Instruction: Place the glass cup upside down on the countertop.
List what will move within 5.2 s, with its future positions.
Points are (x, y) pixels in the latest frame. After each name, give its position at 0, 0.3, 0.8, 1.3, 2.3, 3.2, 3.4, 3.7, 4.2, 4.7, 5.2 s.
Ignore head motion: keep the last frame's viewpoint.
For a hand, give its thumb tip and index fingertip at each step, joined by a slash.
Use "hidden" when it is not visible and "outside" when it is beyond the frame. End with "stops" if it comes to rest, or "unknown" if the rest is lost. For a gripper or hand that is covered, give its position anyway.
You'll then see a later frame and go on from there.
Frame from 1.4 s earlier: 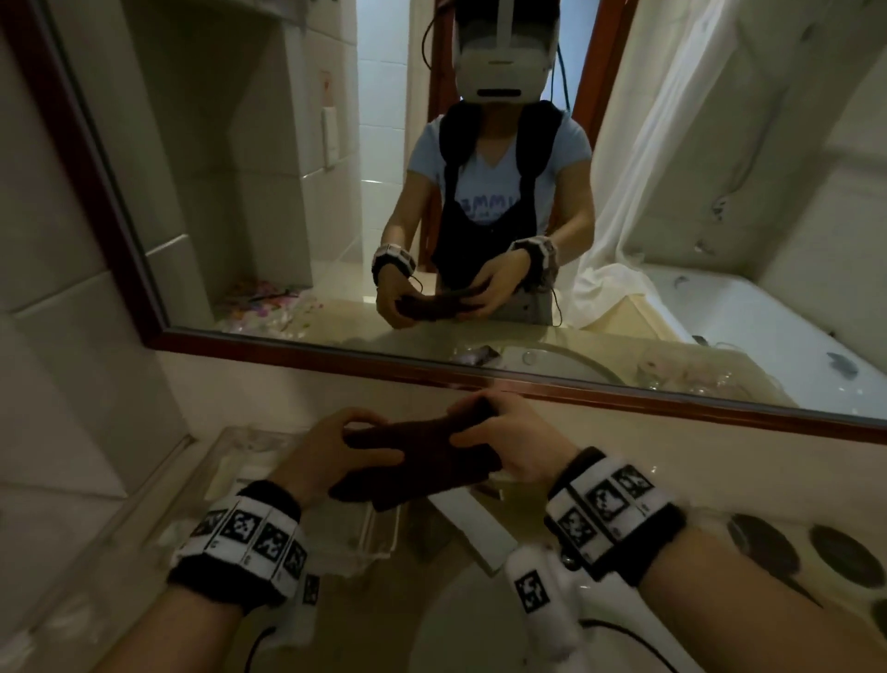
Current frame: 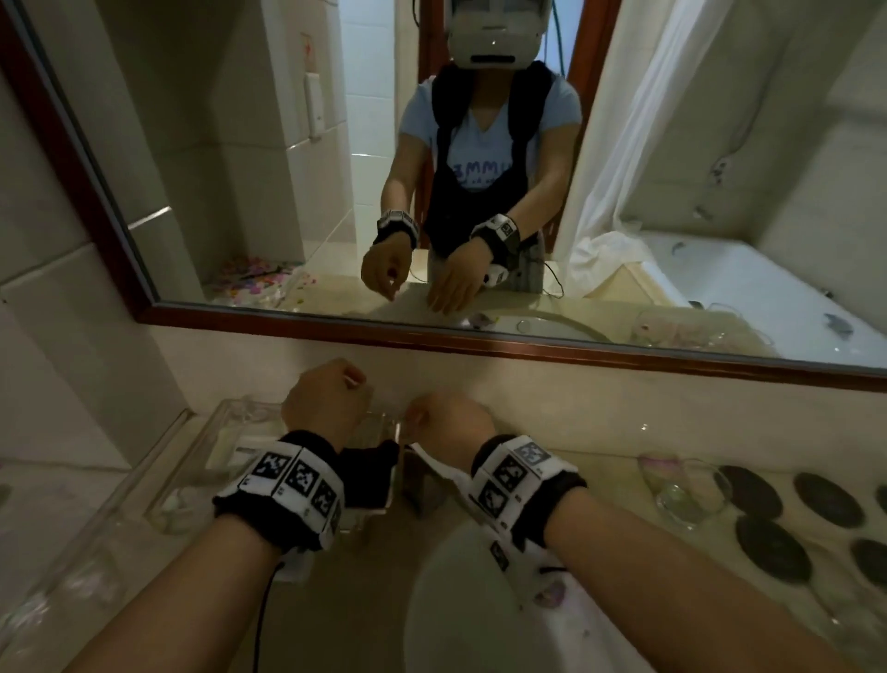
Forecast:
clear glass cup: (682, 490) (682, 490) (682, 490) (696, 493) (788, 461) (751, 486) (751, 479) stops
clear glass cup: hidden hidden hidden outside outside outside outside outside outside (865, 530) (798, 543)
left hand: (365, 381)/(369, 382) (556, 397)/(554, 400) (791, 443)/(777, 437) (756, 503)/(725, 447) (848, 488)/(822, 434) (718, 497)/(710, 466) (752, 515)/(746, 485) outside outside outside/(862, 447) (745, 458)/(739, 436)
right hand: (413, 423)/(407, 419) (575, 441)/(572, 444) (841, 482)/(828, 488) (857, 491)/(843, 499) (816, 411)/(783, 449) (763, 489)/(741, 454) (771, 464)/(755, 431) (862, 482)/(838, 461) outside (849, 482)/(845, 501) (810, 542)/(789, 497)

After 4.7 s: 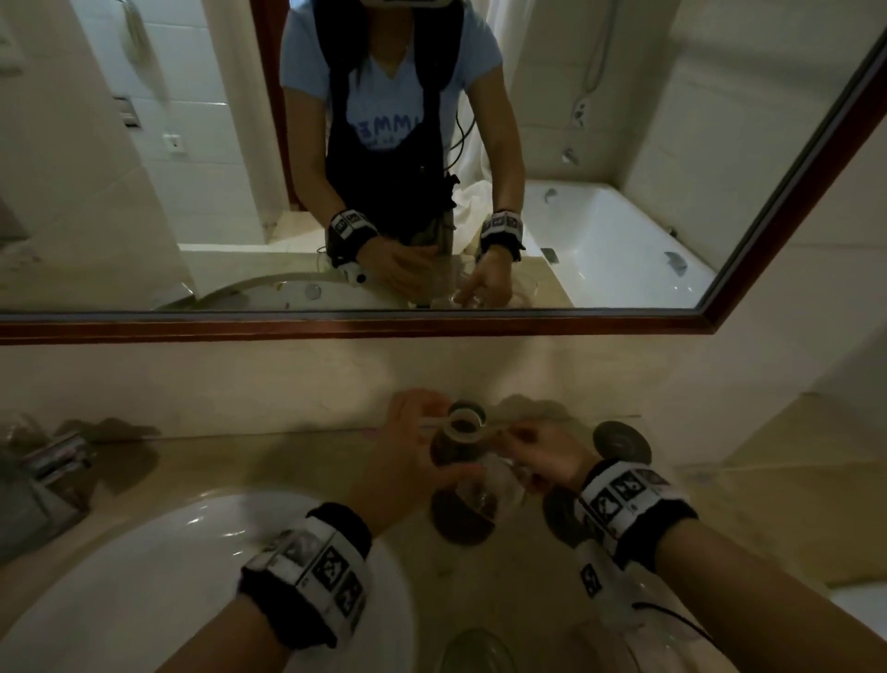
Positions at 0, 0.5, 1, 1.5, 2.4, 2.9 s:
clear glass cup: (488, 486) (466, 501) stops
clear glass cup: (475, 654) (475, 654) (475, 654) (478, 647) (558, 431) (543, 435)
left hand: (484, 468)/(453, 403) (390, 425)/(389, 400) (423, 587)/(452, 523) outside/(508, 619) (493, 424)/(488, 401) (479, 434)/(486, 415)
right hand: (484, 436)/(491, 454) (457, 503)/(458, 456) (470, 463)/(479, 437) (539, 512)/(548, 484) (571, 438)/(556, 399) (554, 438)/(531, 402)

